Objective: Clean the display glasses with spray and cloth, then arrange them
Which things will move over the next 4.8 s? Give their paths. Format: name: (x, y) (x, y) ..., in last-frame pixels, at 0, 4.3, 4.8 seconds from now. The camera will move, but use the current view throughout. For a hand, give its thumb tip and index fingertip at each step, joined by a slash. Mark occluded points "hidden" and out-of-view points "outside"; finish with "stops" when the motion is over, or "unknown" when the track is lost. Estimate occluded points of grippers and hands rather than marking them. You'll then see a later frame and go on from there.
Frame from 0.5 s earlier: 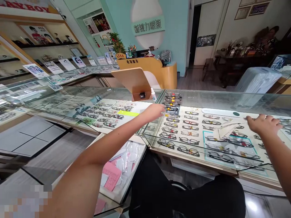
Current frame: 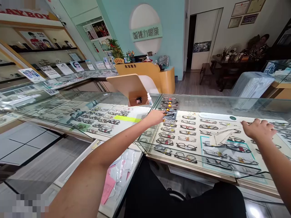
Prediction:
dark-framed eyeglasses: (169, 113) (126, 130) (119, 128)
left hand: (161, 119)/(162, 118) (119, 133)/(124, 130) (106, 170)/(99, 168)

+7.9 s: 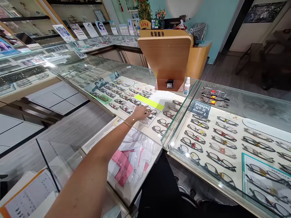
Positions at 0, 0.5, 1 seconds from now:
left hand: (150, 113)/(148, 113) (138, 148)/(136, 147) (199, 163)/(201, 169)

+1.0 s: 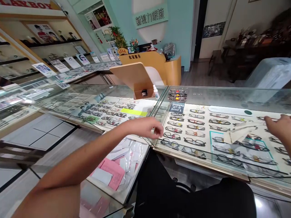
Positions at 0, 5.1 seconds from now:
dark eyeglasses with orange tag: (178, 95) (141, 105)
left hand: (158, 135)/(159, 139) (138, 108)/(140, 106)

